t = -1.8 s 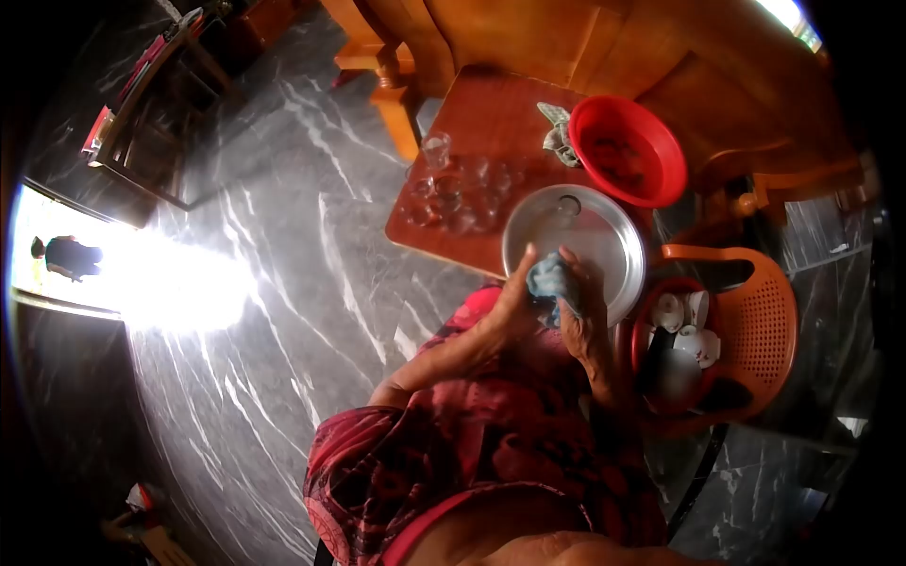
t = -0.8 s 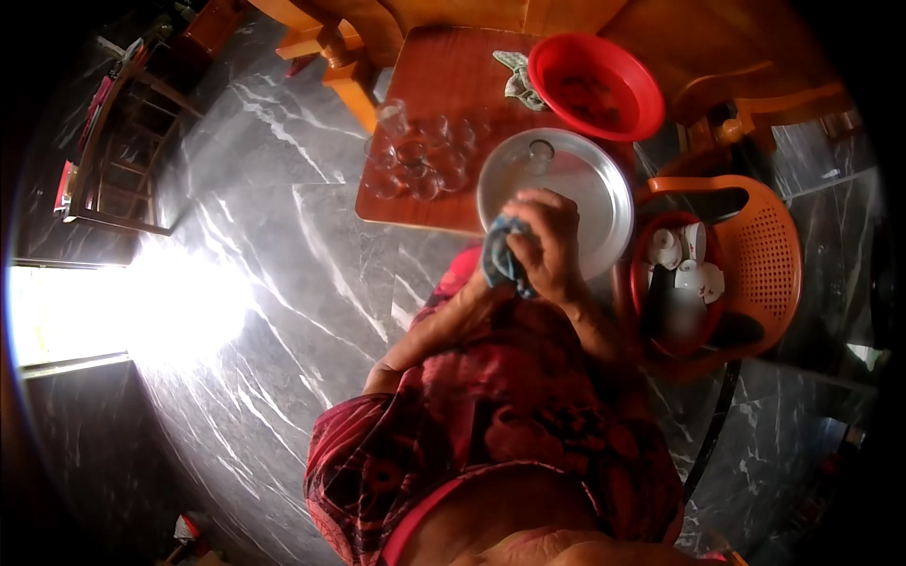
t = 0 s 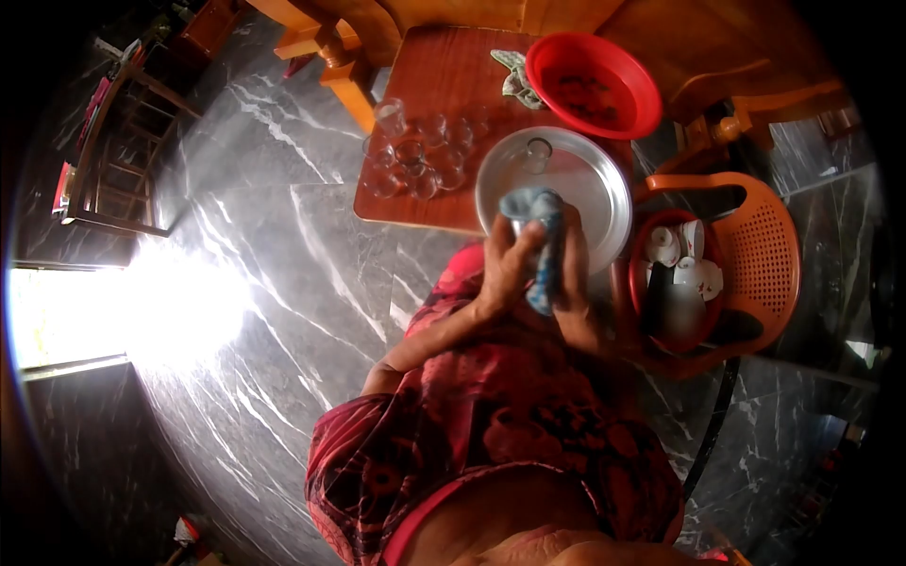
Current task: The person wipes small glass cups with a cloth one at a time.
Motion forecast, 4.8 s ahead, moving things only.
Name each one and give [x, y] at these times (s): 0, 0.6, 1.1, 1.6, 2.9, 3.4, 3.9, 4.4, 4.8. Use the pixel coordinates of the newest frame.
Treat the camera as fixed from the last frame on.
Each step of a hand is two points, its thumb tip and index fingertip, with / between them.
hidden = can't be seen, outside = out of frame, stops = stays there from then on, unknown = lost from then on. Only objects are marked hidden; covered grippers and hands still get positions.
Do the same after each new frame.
blue patterned cloth: [539, 229] [549, 232] [597, 229] [582, 232] [584, 233] [557, 239] [566, 243] [549, 250] [562, 241]
small clear glass cup: [529, 231] [531, 235] [557, 237] [559, 252] [560, 262] hidden hidden hidden [552, 273]
left hand: [534, 221]/[538, 215] [557, 252]/[530, 210] [568, 256]/[550, 223] [570, 265]/[555, 224] [549, 243]/[571, 242] [542, 263]/[545, 252] [554, 248]/[560, 229] [536, 232]/[551, 236] [553, 245]/[558, 231]
right hand: [565, 219]/[548, 207] [576, 216]/[546, 213] [603, 227]/[601, 213] [581, 242]/[582, 228] [594, 223]/[577, 209] [541, 255]/[554, 224] [564, 225]/[570, 209] [541, 270]/[577, 223] [563, 238]/[568, 228]

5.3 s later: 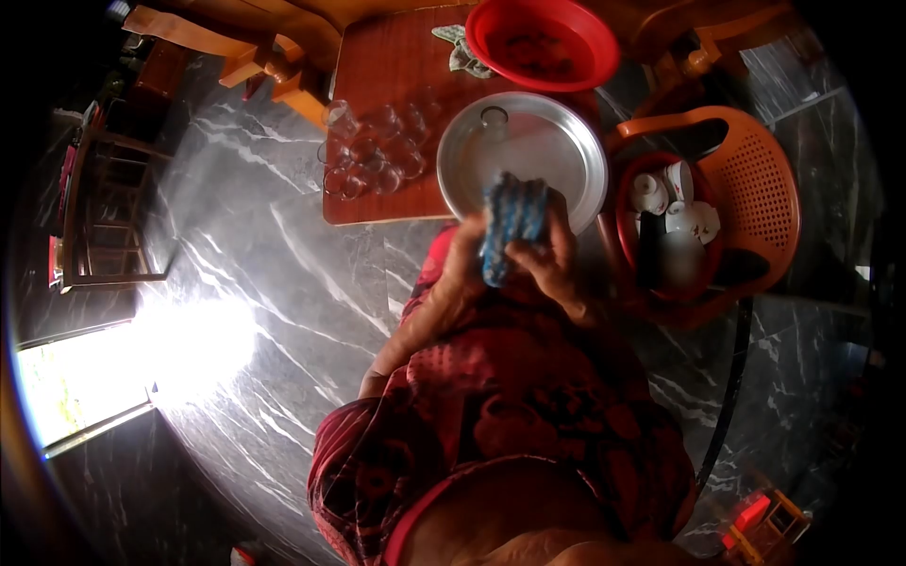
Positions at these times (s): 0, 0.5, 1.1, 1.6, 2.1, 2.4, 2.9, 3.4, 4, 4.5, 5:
blue patterned cloth: [512, 219] [529, 203] [518, 219] [561, 213] [535, 209] [523, 221] [510, 231] [510, 242] [535, 213] [509, 244] [501, 250]
small clear glass cup: [520, 250] [521, 251] [516, 254] [489, 230] [492, 244] [499, 248] hidden hidden [509, 238] hidden hidden
left hand: [479, 217]/[510, 204] [509, 232]/[529, 214] [490, 213]/[508, 199] [464, 201]/[497, 206] [485, 211]/[490, 199] [486, 211]/[501, 203] [487, 208]/[489, 195] [483, 210]/[509, 207] [494, 219]/[504, 204] [484, 210]/[506, 208] [480, 206]/[491, 202]
right hand: [506, 245]/[521, 193] [546, 208]/[539, 191] [519, 227]/[527, 197] [551, 228]/[579, 198] [529, 204]/[540, 195] [522, 219]/[533, 202] [508, 222]/[530, 204] [512, 227]/[525, 213] [540, 197]/[548, 191] [514, 227]/[523, 216] [503, 238]/[518, 227]

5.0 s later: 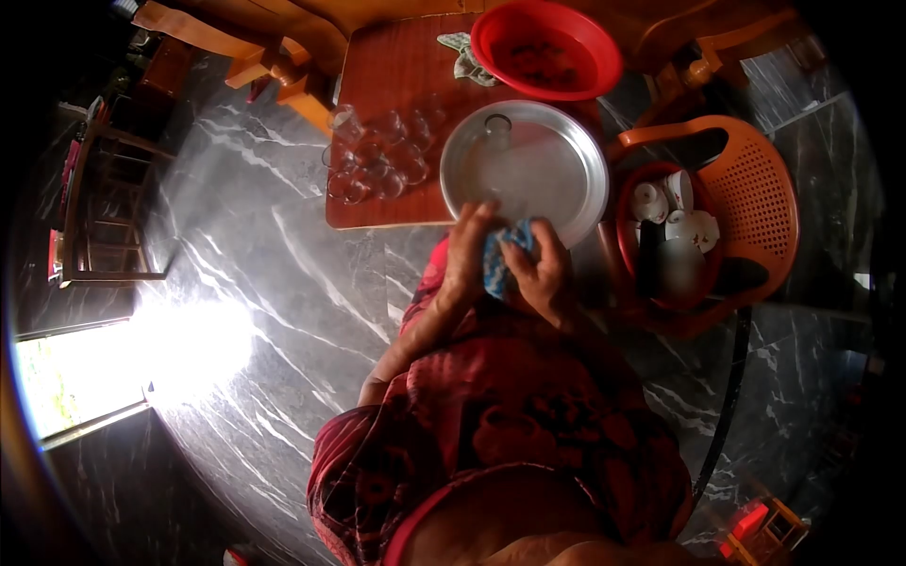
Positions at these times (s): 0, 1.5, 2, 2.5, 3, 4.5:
blue patterned cloth: [504, 255] [507, 249] [527, 224] [497, 260] [540, 203] [530, 218]
left hand: [484, 211]/[495, 208] [491, 220]/[499, 210] [508, 225]/[513, 215] [485, 216]/[498, 215] [500, 220]/[520, 220] [487, 211]/[515, 217]
right hand: [507, 243]/[522, 233] [505, 245]/[515, 225] [526, 220]/[542, 209] [493, 264]/[507, 245] [542, 194]/[546, 189] [542, 231]/[534, 202]

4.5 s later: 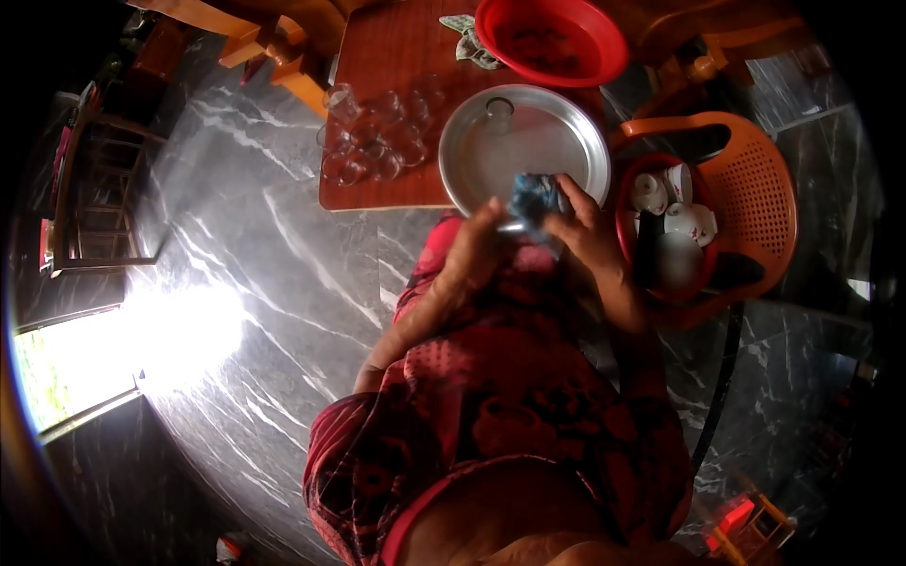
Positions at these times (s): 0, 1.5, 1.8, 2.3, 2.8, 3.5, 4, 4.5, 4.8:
blue patterned cloth: [535, 204] [546, 296] [550, 285] [536, 242] [540, 286] [532, 255] [546, 287] [542, 256] [542, 256]
small clear glass cup: [511, 229] [534, 254] [531, 242] [525, 240] [523, 247] [525, 252] [530, 246] [532, 253] [535, 253]
left hand: [490, 195]/[518, 203] [542, 261]/[536, 226] [550, 250]/[526, 203] [513, 212]/[522, 217] [534, 242]/[513, 214] [517, 219]/[530, 223] [543, 248]/[523, 220] [528, 224]/[519, 219] [531, 233]/[533, 219]
right hand: [547, 217]/[539, 187] [522, 257]/[519, 248] [526, 246]/[532, 233] [538, 223]/[537, 198] [530, 236]/[509, 243] [541, 241]/[538, 229] [525, 245]/[518, 242] [534, 246]/[538, 235] [536, 246]/[545, 229]

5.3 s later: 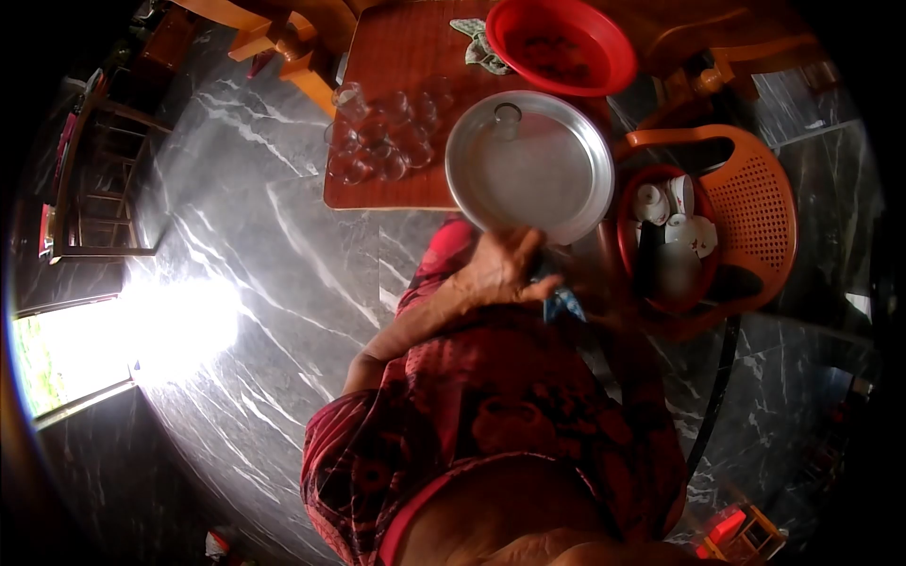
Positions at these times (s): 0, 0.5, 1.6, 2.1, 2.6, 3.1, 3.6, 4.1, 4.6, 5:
blue patterned cloth: [561, 300] [552, 266] [560, 299] [590, 249] [552, 251] [566, 240] [571, 246] [559, 309] [557, 285] [569, 270]
small clear glass cup: [541, 267] [543, 263] [544, 270] [532, 268] [525, 279] [539, 279] [534, 280] [522, 302] [537, 288] [546, 268]
left hand: [554, 278]/[537, 235] [545, 246]/[536, 226] [534, 278]/[537, 247] [536, 264]/[535, 255] [532, 259]/[541, 276] [543, 293]/[544, 243] [539, 274]/[553, 249] [526, 276]/[554, 301] [532, 298]/[534, 266] [551, 288]/[548, 242]
right hand: [540, 265]/[526, 253] [545, 259]/[552, 244] [536, 266]/[527, 254] [599, 225]/[595, 199] [546, 271]/[566, 217] [557, 253]/[567, 236] [571, 267]/[573, 215] [548, 332]/[557, 277] [559, 256]/[548, 256] [582, 249]/[562, 253]

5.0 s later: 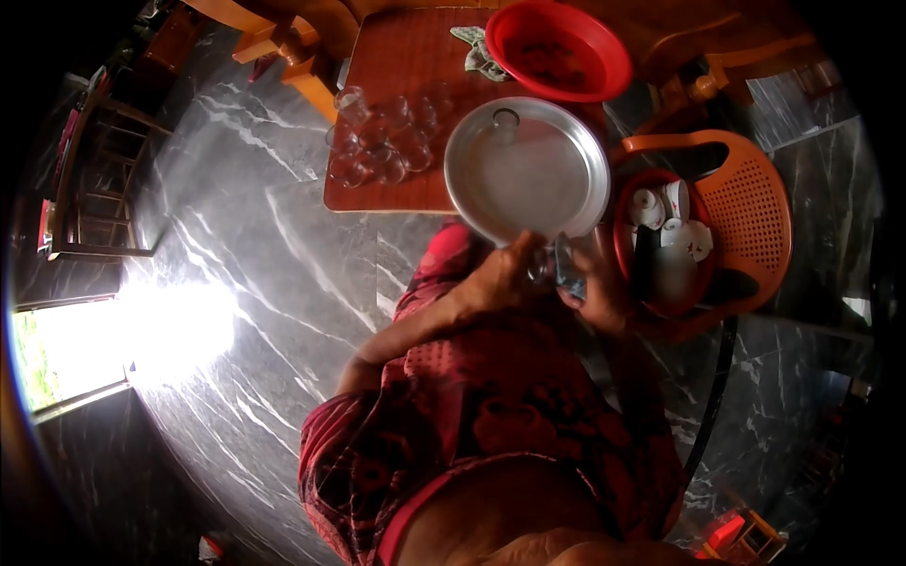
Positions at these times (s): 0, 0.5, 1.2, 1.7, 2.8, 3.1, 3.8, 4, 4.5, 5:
blue patterned cloth: [566, 269] [553, 276] [553, 264] [537, 278] [562, 256] [549, 275] [564, 252] [566, 242] [520, 263] [546, 226]
small clear glass cup: [544, 267] [532, 274] [539, 261] [519, 267] [532, 266] [529, 264] [538, 264] [540, 270] [533, 274] [526, 277]
left hand: [548, 287]/[545, 241] [536, 253]/[539, 233] [551, 283]/[537, 238] [515, 229]/[538, 245] [536, 250]/[542, 235] [526, 235]/[541, 242] [539, 273]/[546, 236] [541, 299]/[556, 262] [509, 208]/[541, 227] [530, 235]/[544, 238]
right hand: [578, 248]/[559, 253] [541, 290]/[565, 238] [571, 245]/[540, 261] [524, 291]/[550, 244] [568, 251]/[571, 229] [530, 288]/[558, 237] [575, 235]/[563, 236] [583, 227]/[569, 220] [512, 269]/[528, 221] [563, 203]/[555, 191]

